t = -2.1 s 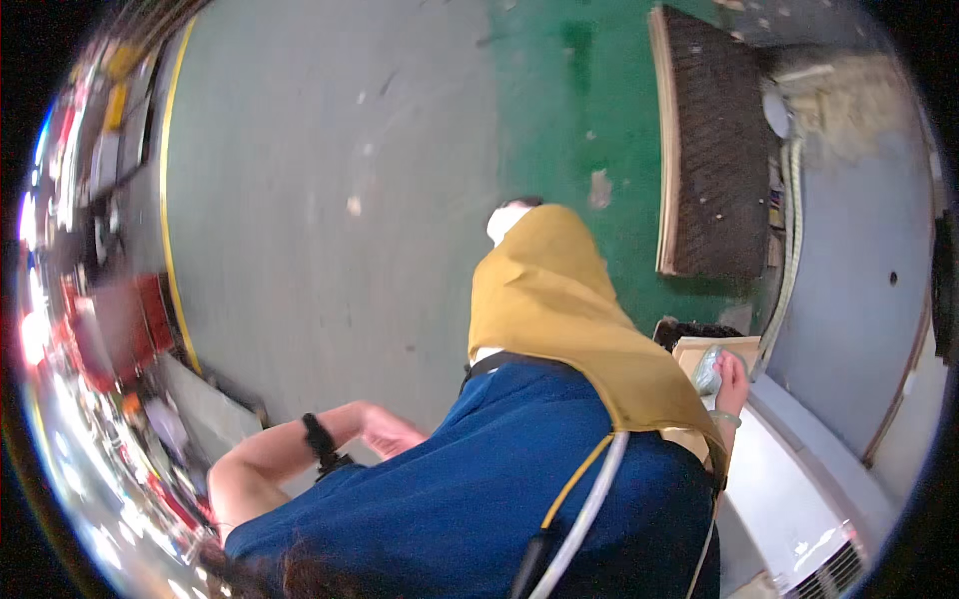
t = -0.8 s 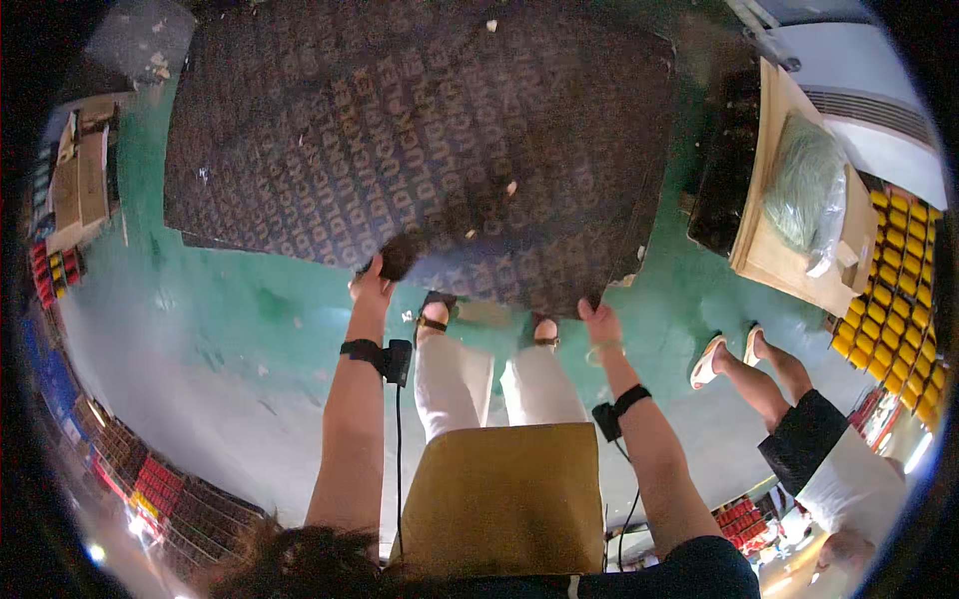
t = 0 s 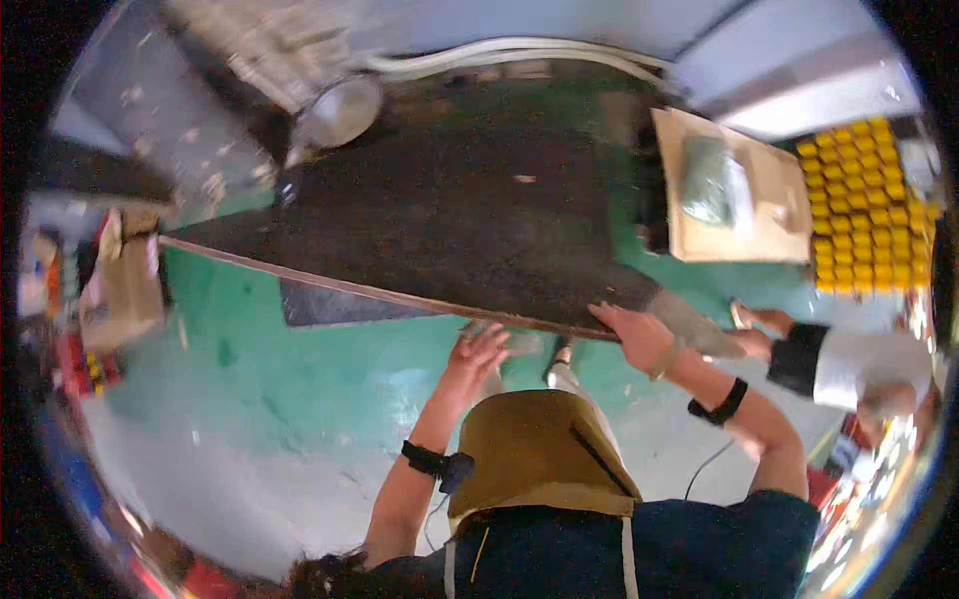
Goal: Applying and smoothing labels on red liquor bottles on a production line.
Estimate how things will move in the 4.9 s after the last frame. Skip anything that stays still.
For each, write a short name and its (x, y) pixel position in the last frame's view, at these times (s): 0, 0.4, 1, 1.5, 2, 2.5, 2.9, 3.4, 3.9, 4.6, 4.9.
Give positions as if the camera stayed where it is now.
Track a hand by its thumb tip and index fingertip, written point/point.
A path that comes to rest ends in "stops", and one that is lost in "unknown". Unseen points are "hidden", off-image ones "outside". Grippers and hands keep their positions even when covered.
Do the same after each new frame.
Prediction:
dark printed plywood board: (435, 240) (506, 330) (656, 582) outside (725, 598) (756, 586) (764, 588) (763, 590) (764, 582) (790, 558) (792, 549)
left hand: (487, 346)/(484, 326) (492, 324)/(502, 332) (623, 370)/(615, 375) (690, 495)/(677, 488) (731, 535)/(720, 532) (745, 548)/(736, 547) (753, 555)/(745, 555) (759, 562)/(751, 562) (767, 550)/(761, 550) (771, 549)/(769, 545) (769, 549)/(768, 544)
right hand: (616, 335)/(591, 304) (686, 459)/(656, 412) outside outside outside outside outside outside outside (793, 576)/(792, 578) (797, 562)/(797, 562)

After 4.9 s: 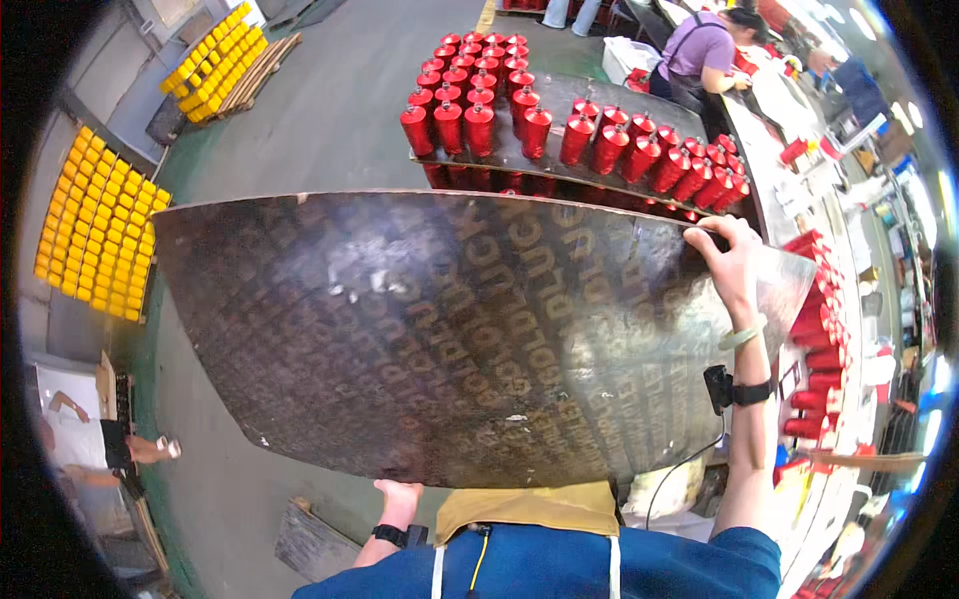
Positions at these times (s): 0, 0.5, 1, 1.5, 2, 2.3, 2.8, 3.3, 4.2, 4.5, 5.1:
dark printed plywood board: (472, 337) (512, 335) (509, 334) (532, 344) (532, 339) (505, 325) (504, 332) (634, 440) stops
left hand: (372, 474)/(394, 450) (396, 480)/(420, 461) (382, 475)/(403, 459) (372, 487)/(394, 492) (375, 484)/(398, 481) (379, 477)/(405, 473) (386, 489)/(408, 493) outside outside outside (527, 531)/(539, 509)
right hand: (686, 235)/(700, 231) (622, 234)/(638, 229) (635, 239)/(653, 235) (622, 246)/(640, 246) (621, 244)/(637, 247) (625, 236)/(638, 234) (638, 230)/(643, 228) (653, 336)/(648, 349) (334, 445)/(353, 429) (226, 478)/(233, 468) outside

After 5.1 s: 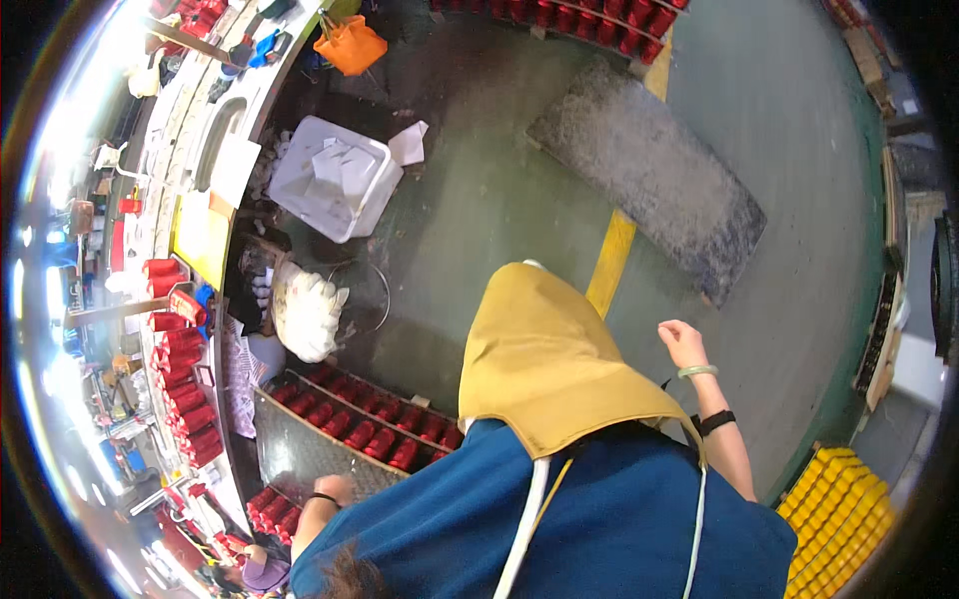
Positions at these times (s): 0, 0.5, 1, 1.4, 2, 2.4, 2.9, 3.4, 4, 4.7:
low gray wooden pallet: (656, 177) (656, 177) (636, 164) (584, 157) (451, 141) (451, 141) (451, 141) hidden hidden hidden
stool with white padded seat: (307, 311) (307, 311) (307, 311) (307, 311) (307, 311) (307, 311) (307, 311) (307, 311) (299, 310) (338, 308)
left hand: (348, 487)/(348, 483) (476, 334)/(463, 313) (474, 296)/(427, 278) (430, 298)/(403, 280) (376, 345)/(375, 348) (417, 499)/(419, 503) unknown
right hand: (661, 330)/(663, 327) (596, 167)/(584, 185) (618, 193)/(610, 194) (563, 185)/(556, 188) (436, 184)/(439, 193) (399, 126)/(408, 128) (299, 157)/(314, 153) (184, 260)/(192, 256) (284, 278)/(295, 273) (315, 309)/(323, 299)

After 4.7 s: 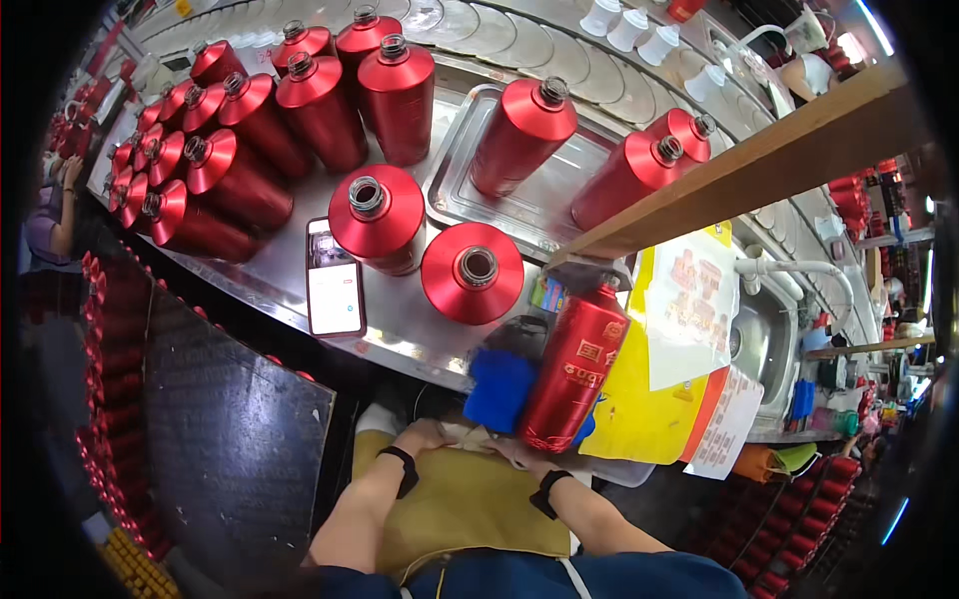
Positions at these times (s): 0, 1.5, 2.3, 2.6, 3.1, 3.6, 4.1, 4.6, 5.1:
smartphone: (334, 279) (308, 238) (255, 220) (238, 229) stops
plain red bottle: (472, 277) (472, 277) (472, 277) (472, 277) (443, 330) (282, 273) (288, 244) (299, 264) (299, 264)
dark green scraper card: hidden hidden hidden hidden hidden hidden hidden (530, 334) (498, 373)
left hand: (461, 442)/(440, 434) (341, 263)/(272, 236) (289, 208)/(198, 241) (442, 311)/(327, 268) (479, 336)/(412, 315) (318, 267)/(223, 246) (332, 242)/(239, 218) (513, 359)/(526, 325) (477, 375)/(494, 361)
right hand: (482, 446)/(489, 431) (571, 495)/(558, 470) (647, 346)/(653, 324) (624, 389)/(629, 371) (610, 362)/(615, 340) (648, 328)/(644, 317) (639, 323)/(645, 311) (657, 400)/(664, 389) (600, 436)/(612, 418)

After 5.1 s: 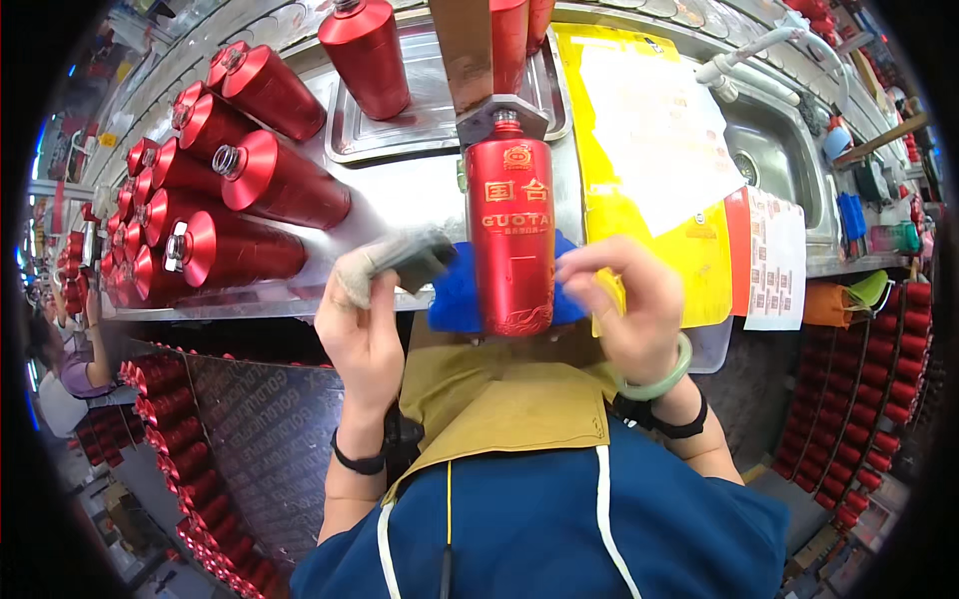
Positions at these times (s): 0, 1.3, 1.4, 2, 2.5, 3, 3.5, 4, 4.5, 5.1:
dark green scraper card: (412, 261) (594, 206) (593, 210) (596, 201) (499, 194) (449, 233) (528, 136) (602, 207) hidden hidden
left hand: (392, 271)/(399, 249) (550, 312)/(513, 225) (551, 312)/(532, 224) (546, 281)/(522, 221) (540, 336)/(486, 242) (522, 324)/(467, 242) (519, 318)/(447, 223) (530, 311)/(490, 205) (518, 305)/(472, 221) (528, 306)/(476, 219)
right hand: (560, 291)/(561, 261) (603, 196)/(599, 173) (607, 197)/(598, 174) (614, 199)/(604, 170) (531, 226)/(509, 201) (490, 227)/(466, 214) (547, 183)/(538, 171) (616, 200)/(612, 179) (757, 205)/(767, 212) (755, 158)/(758, 155)

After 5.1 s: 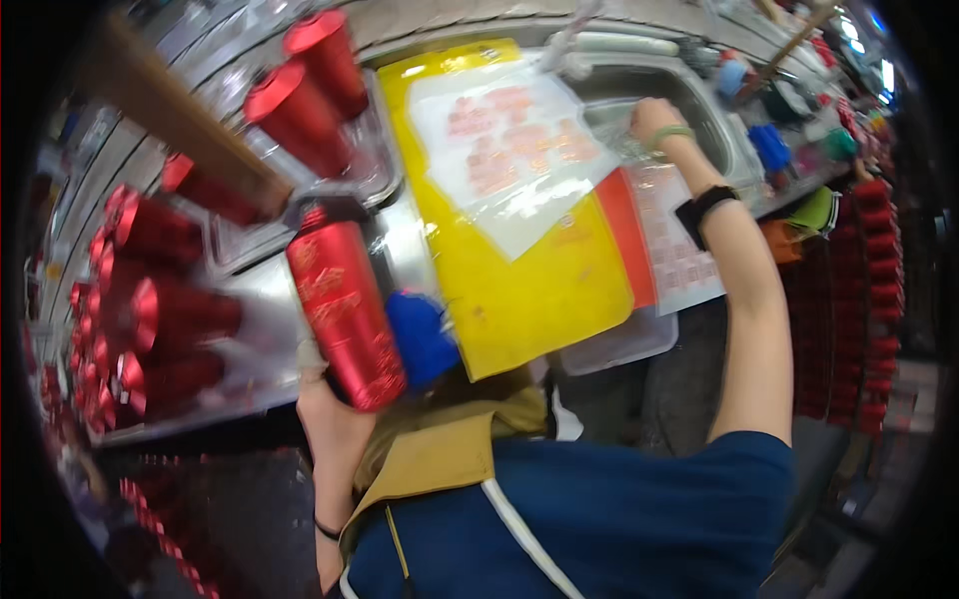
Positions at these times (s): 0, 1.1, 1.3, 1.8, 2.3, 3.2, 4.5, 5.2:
dark green scraper card: hidden hidden (377, 329) (398, 325) (418, 322) stops
small square gold decal: hidden (350, 358) (354, 351) (354, 357) (368, 340) (362, 345) stops
left hand: (391, 372)/(317, 309) (337, 415)/(280, 349) (313, 427)/(308, 398) (274, 371)/(232, 314) (364, 359)/(305, 305) (376, 373)/(313, 306) stops
right hand: (634, 128)/(637, 123) (358, 347)/(331, 333) (360, 341)/(341, 331) (355, 325)/(340, 329) (371, 322)/(388, 299) (356, 338)/(387, 305) (360, 351)/(389, 307) (364, 335)/(388, 304)

